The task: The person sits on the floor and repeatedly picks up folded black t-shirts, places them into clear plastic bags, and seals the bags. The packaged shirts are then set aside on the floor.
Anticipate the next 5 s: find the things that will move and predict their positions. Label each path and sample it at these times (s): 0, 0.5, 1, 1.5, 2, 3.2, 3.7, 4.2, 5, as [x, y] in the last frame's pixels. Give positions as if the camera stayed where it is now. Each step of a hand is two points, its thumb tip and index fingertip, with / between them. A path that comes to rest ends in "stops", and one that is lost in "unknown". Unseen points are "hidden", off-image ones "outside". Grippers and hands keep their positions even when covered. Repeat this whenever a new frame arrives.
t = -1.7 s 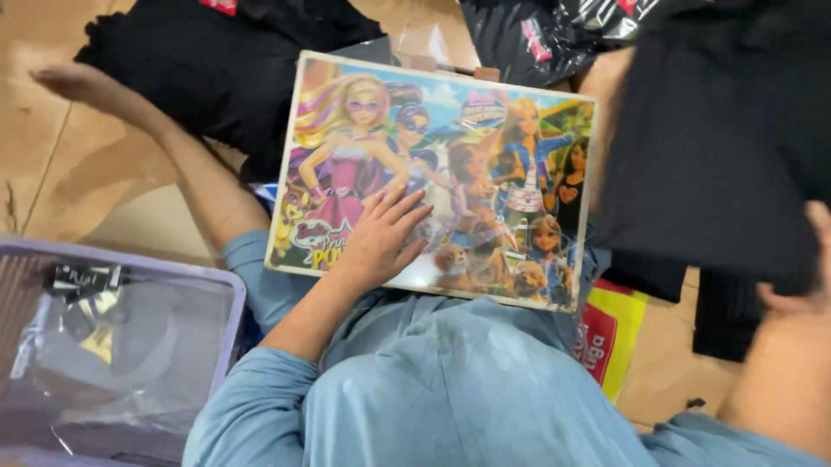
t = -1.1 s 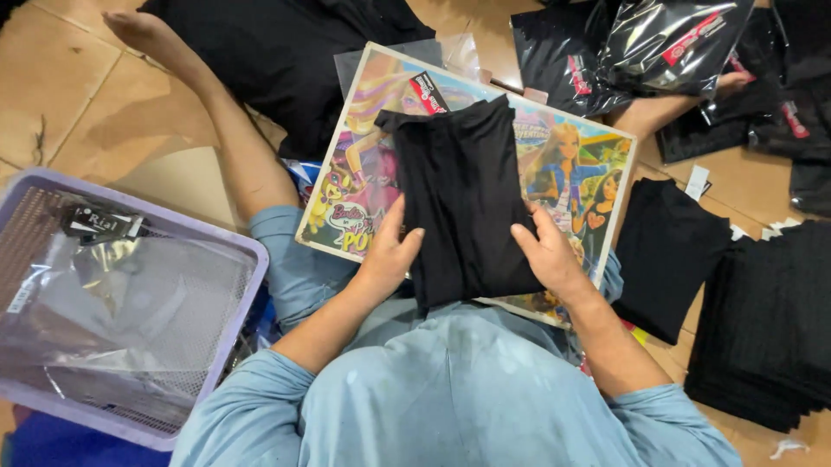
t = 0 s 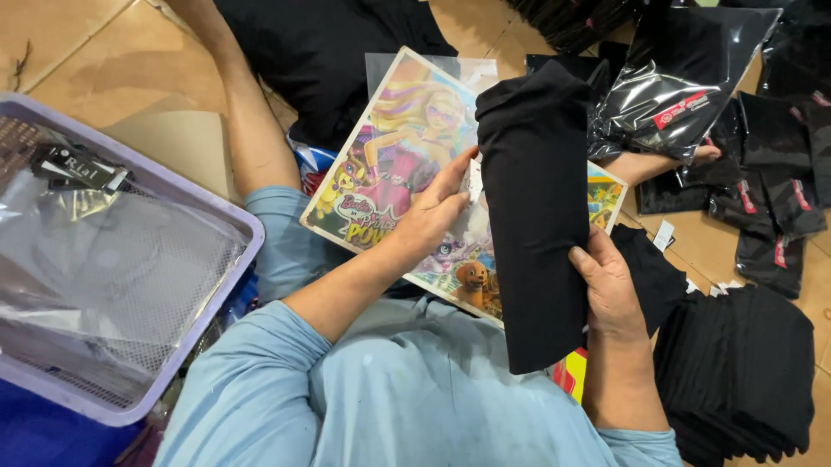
folded black t-shirt: [535, 214] [507, 216] [573, 244] [543, 294] [528, 280] [490, 211] [491, 213] [487, 213] [469, 218]
clear plastic bag: [426, 136] [426, 136] [443, 145] [434, 145] [445, 134] [468, 141] [508, 121] [504, 122] [505, 129]
left hand: [462, 198]/[471, 147] [471, 197]/[479, 176] [461, 244]/[464, 226] [465, 199]/[458, 198] [483, 192]/[474, 186] [442, 220]/[443, 225] [441, 213]/[436, 203] [429, 222]/[434, 208] [420, 214]/[424, 201]
right hand: [574, 248]/[572, 222] [538, 244]/[536, 221] [607, 268]/[603, 241] [584, 302]/[570, 275] [550, 271]/[539, 249] [522, 230]/[528, 211] [549, 237]/[549, 218] [491, 238]/[490, 217] [542, 239]/[536, 227]

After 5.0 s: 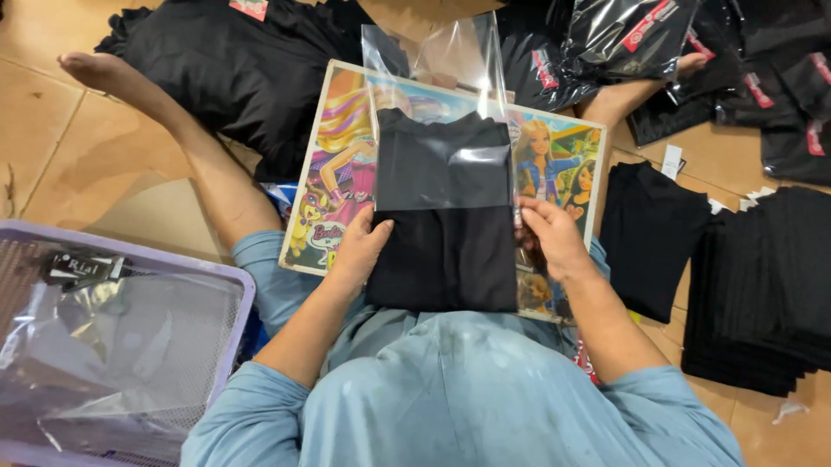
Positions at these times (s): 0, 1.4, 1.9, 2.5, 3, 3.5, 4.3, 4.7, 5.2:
folded black t-shirt: [443, 211] [437, 224] [442, 139] [444, 144] [446, 135] [447, 132] [431, 163] stops
clear plastic bag: [438, 119] [439, 191] [443, 155] [445, 159] [450, 147] [451, 145] [432, 172] [427, 178] [430, 171]
left hand: [391, 222]/[393, 208] [377, 286]/[378, 286] [386, 224]/[384, 231] [394, 254]/[411, 238] [405, 240]/[429, 220] [403, 241]/[428, 222] [387, 289]/[400, 262] [382, 286]/[400, 269] [383, 257]/[393, 255]
right hand: [523, 211]/[514, 200] [502, 293]/[498, 295] [520, 218]/[515, 219] [483, 238]/[472, 223] [437, 256]/[437, 251] [435, 258]/[437, 249] [579, 335]/[582, 322] [520, 269]/[493, 255] [510, 242]/[505, 235]

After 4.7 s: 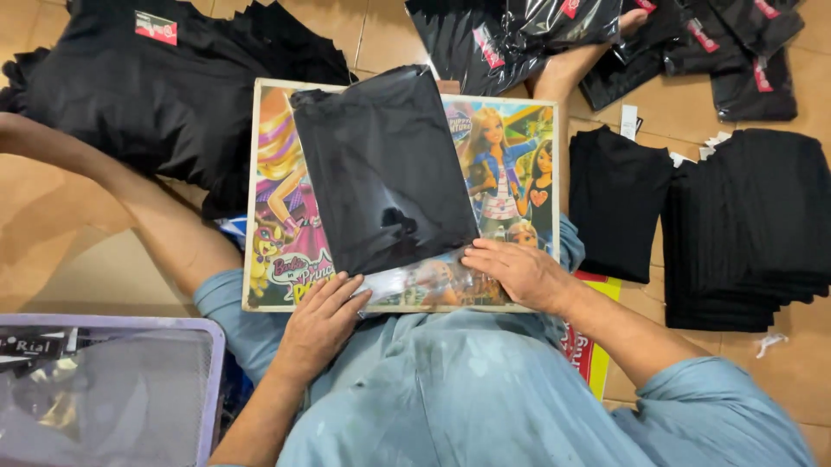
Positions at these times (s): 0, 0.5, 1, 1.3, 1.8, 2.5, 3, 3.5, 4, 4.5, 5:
folded black t-shirt: [386, 171] [388, 168] [385, 164] [383, 165] [397, 167] [381, 200] [410, 210] outside outside stops
clear plastic bag: [388, 182] [390, 174] [385, 164] [383, 165] [397, 167] [381, 200] [410, 210] outside outside stops
left hand: [356, 311]/[371, 291] [352, 281]/[362, 277] [350, 255]/[339, 245] [338, 264]/[344, 248] [357, 279]/[340, 238] [376, 302]/[396, 317] [317, 321]/[339, 316] outside [27, 217]/[23, 204] unknown
right hand: [494, 267]/[464, 258] [479, 241]/[473, 235] [470, 226]/[471, 206] [475, 220]/[475, 200] [449, 218]/[451, 216] [424, 300]/[419, 305] [458, 236]/[463, 236] [586, 36]/outside [575, 137]/[571, 125] [627, 250]/[646, 250] [650, 247]/[656, 253]

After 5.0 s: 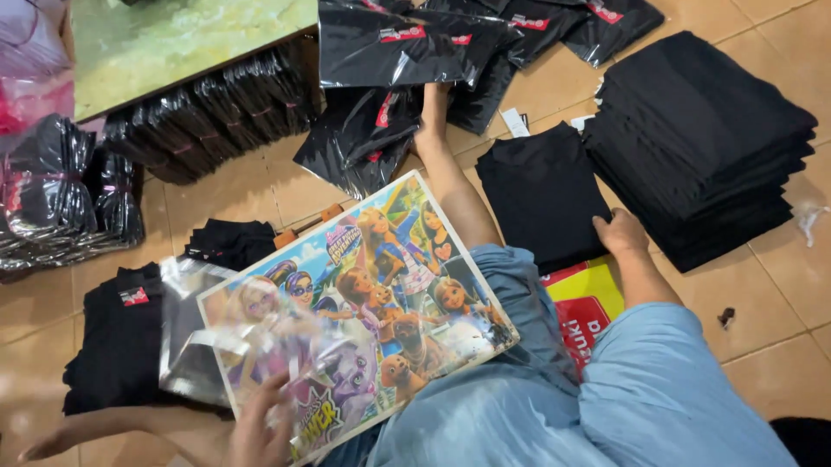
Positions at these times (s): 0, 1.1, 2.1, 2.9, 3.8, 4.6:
folded black t-shirt: [545, 197] [583, 155] [332, 339] [377, 301] [412, 358] [378, 324]
clear plastic bag: [247, 340] [310, 297] [222, 334] [253, 355] [237, 350] [246, 334]
left hand: [286, 409]/[293, 403] [354, 369]/[352, 348] [333, 390]/[305, 367] [339, 380]/[336, 372] [294, 353]/[288, 357] [311, 366]/[304, 364]
right hand: [595, 217]/[611, 216] [645, 160]/[646, 143] [379, 323]/[372, 299] [410, 283]/[396, 277] [431, 328]/[414, 325] [405, 308]/[393, 301]

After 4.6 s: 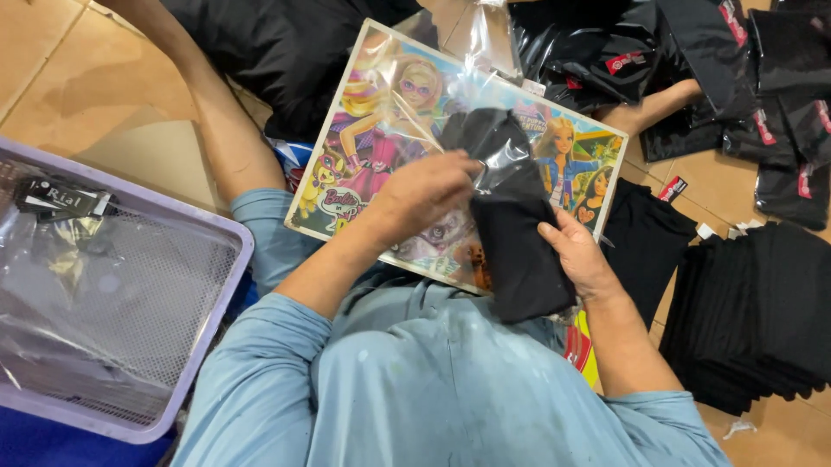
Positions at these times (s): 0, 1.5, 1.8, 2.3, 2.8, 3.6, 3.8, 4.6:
folded black t-shirt: [509, 214] [477, 192] [475, 195] [463, 213] [462, 211] [492, 89] [486, 126] [460, 97]
clear plastic bag: [448, 110] [474, 100] [477, 99] [480, 124] [477, 126] [489, 107] [488, 141] [463, 110]
left hand: [469, 193]/[465, 185] [417, 220]/[413, 193] [412, 215]/[414, 187] [393, 222]/[396, 214] [389, 213]/[392, 219] [422, 175]/[423, 181] [411, 218]/[411, 222] [425, 218]/[448, 203]
right hand: [540, 225]/[531, 210] [539, 215]/[551, 192] [535, 200]/[557, 165] [516, 228]/[518, 223] [525, 237]/[523, 235] [550, 196]/[544, 194] [562, 222]/[557, 220] [487, 214]/[484, 206]

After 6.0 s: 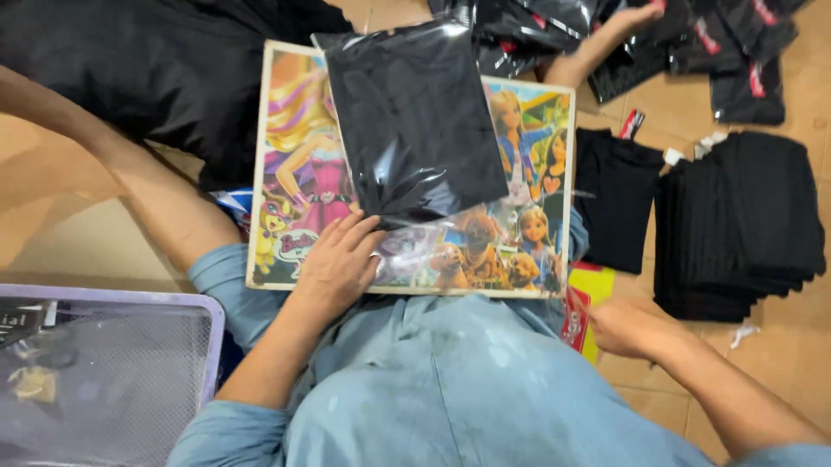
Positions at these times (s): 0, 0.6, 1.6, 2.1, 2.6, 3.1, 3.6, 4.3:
folded black t-shirt: [415, 123] [411, 152] [402, 148] [406, 148] [428, 187] [384, 213] [404, 216] outside
clear plastic bag: [418, 136] [411, 164] [402, 148] [406, 148] [428, 187] [384, 213] [404, 216] outside
left hand: [376, 256]/[384, 233] [363, 280]/[369, 272] [351, 229]/[343, 215] [365, 258]/[346, 217] [370, 265]/[382, 265] [354, 290]/[362, 296] [344, 294]/[347, 314] outside
right hand: [594, 329]/[593, 329] [513, 259]/[482, 242] [484, 212]/[489, 198] [491, 189]/[489, 190] [397, 250]/[382, 192] [436, 196]/[439, 143] [481, 170]/[478, 160] [653, 114]/[655, 95]

